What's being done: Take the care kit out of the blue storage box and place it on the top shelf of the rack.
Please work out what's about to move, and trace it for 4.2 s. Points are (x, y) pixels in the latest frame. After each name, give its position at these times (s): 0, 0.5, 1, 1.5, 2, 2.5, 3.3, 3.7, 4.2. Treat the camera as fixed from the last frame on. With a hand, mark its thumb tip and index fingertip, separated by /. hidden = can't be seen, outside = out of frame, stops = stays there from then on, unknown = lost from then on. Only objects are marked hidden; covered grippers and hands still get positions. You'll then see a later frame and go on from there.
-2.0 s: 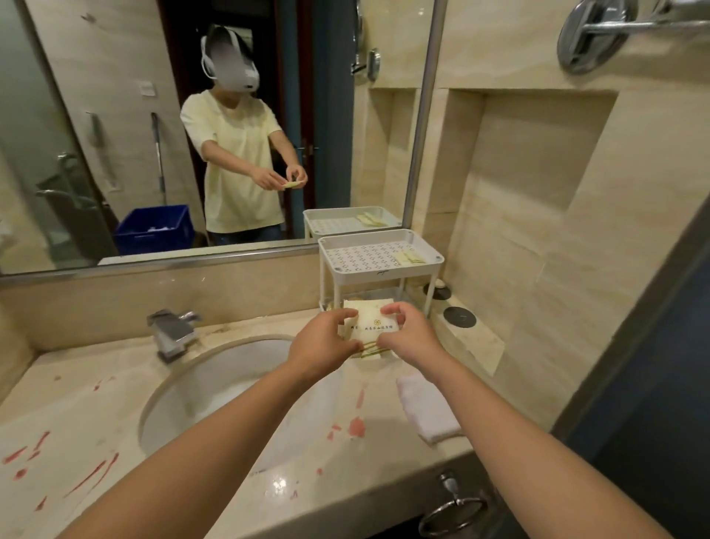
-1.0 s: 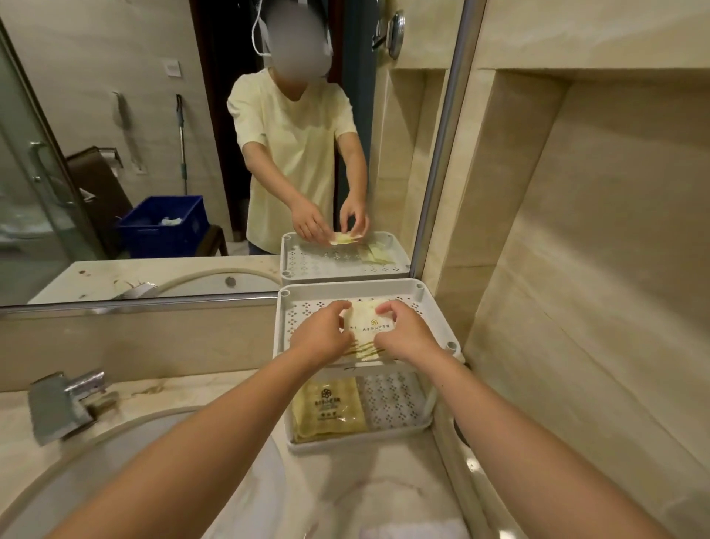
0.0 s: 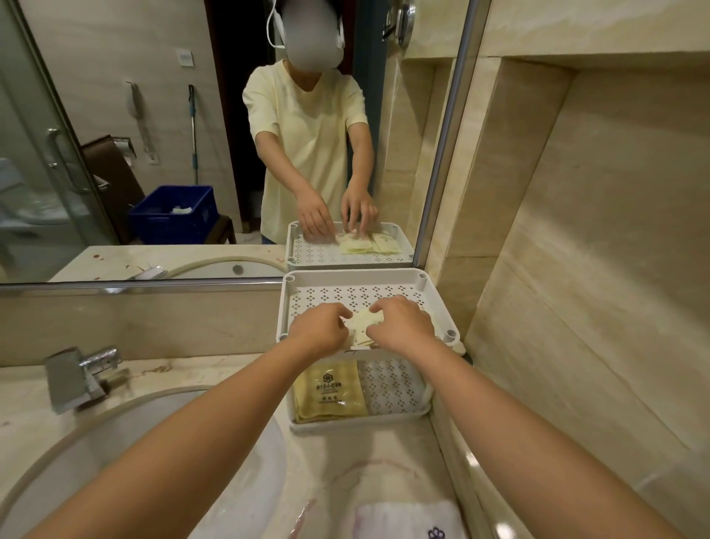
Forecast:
pale yellow sachet stack: (362, 328) (383, 329) (383, 329) hidden hidden hidden hidden hidden hidden
left hand: (341, 324)/(352, 311) (265, 341)/(263, 323) (89, 470)/(77, 445) outside unknown
right hand: (373, 327)/(371, 305) (287, 347)/(282, 319) (135, 458)/(122, 420) outside unknown

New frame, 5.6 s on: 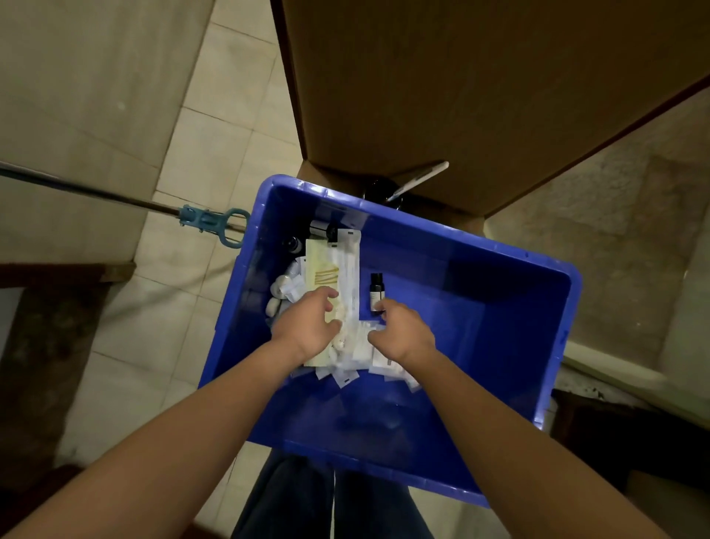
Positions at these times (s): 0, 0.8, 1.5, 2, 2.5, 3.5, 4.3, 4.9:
translucent white care kit packets: (366, 347) (378, 348) (390, 360) (423, 382) (477, 444) hidden hidden hidden
left hand: (340, 317)/(335, 291) (358, 352)/(359, 315) (361, 343)/(365, 342) (370, 359)/(375, 378) (434, 435)/(459, 369) outside unknown
right hand: (376, 330)/(377, 303) (395, 353)/(401, 325) (416, 353)/(407, 346) (459, 370)/(444, 360) (542, 445)/(527, 428) outside unknown

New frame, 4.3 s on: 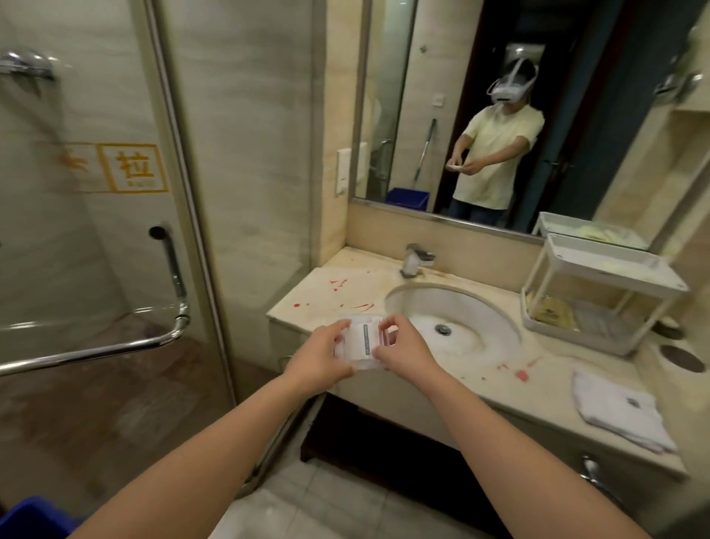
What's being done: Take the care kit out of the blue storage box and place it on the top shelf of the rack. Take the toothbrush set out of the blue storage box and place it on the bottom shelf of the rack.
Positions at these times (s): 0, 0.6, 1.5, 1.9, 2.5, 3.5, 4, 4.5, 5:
translucent white care kit packets: (363, 340) (492, 316) (551, 251) (582, 239) (589, 240) (587, 244) (587, 244) hidden hidden
left hand: (357, 370)/(349, 319) (473, 342)/(471, 301) (533, 274)/(546, 247) (563, 259)/(572, 237) (568, 253)/(572, 253) (556, 245)/(557, 237) (492, 254)/(484, 243) (411, 278)/(399, 266) (329, 315)/(314, 300)
right hand: (378, 351)/(379, 330) (494, 346)/(493, 311) (549, 280)/(561, 255) (583, 258)/(589, 239) (589, 255)/(587, 245) (574, 247)/(569, 240) (505, 255)/(499, 243) (429, 277)/(418, 264) (341, 309)/(329, 295)

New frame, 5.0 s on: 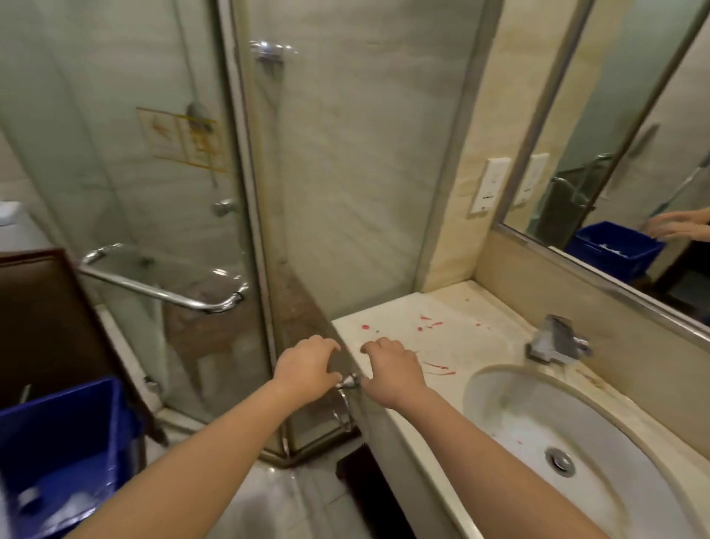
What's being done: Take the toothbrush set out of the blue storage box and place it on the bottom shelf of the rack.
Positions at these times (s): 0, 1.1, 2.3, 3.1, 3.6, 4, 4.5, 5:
translucent white and pink care kit packets: hidden (90, 512) (90, 512) (83, 520) (81, 525) (58, 494) (50, 420) (109, 394)
left hand: (343, 371)/(341, 342) (19, 440)/(7, 416) (30, 494)/(20, 487) (61, 524)/(54, 514) (49, 530)/(59, 514) (32, 501)/(28, 486) (31, 426)/(23, 403) (88, 399)/(96, 382)
right hand: (360, 373)/(363, 345) (40, 429)/(34, 406) (54, 473)/(53, 460) (78, 504)/(86, 491) (81, 500)/(78, 500) (62, 468)/(55, 467) (54, 410)/(63, 392) (101, 401)/(115, 376)

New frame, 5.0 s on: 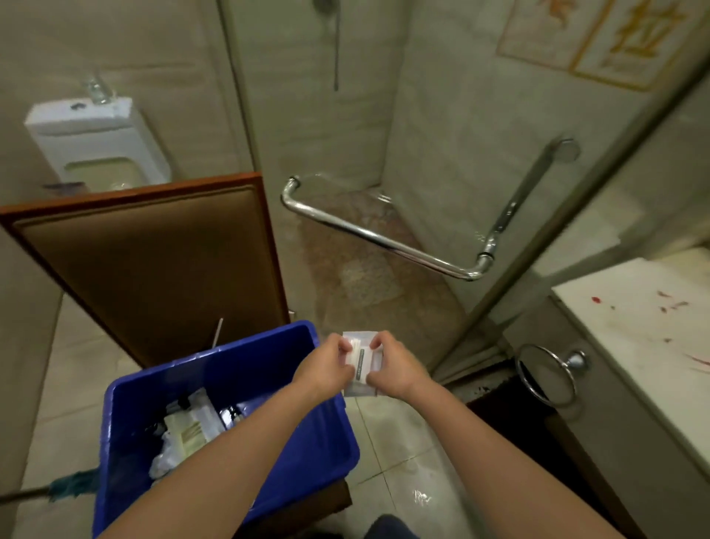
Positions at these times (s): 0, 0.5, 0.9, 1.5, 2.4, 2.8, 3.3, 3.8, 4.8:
translucent white and pink care kit packets: (362, 361) (516, 420) outside outside outside outside outside outside outside
left hand: (349, 368)/(349, 348) (532, 476)/(521, 399) outside outside outside outside outside outside outside
right hand: (370, 374)/(371, 345) (524, 472)/(538, 417) outside outside outside outside outside outside outside

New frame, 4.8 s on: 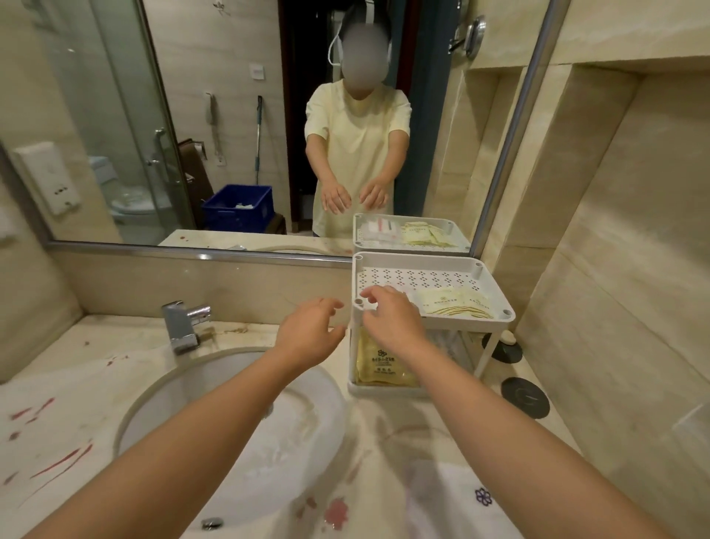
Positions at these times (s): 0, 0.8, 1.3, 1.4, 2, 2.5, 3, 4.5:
left hand: (344, 319)/(342, 298) (144, 421)/(136, 392) outside outside unknown
right hand: (369, 310)/(361, 293) (183, 401)/(184, 371) outside outside unknown

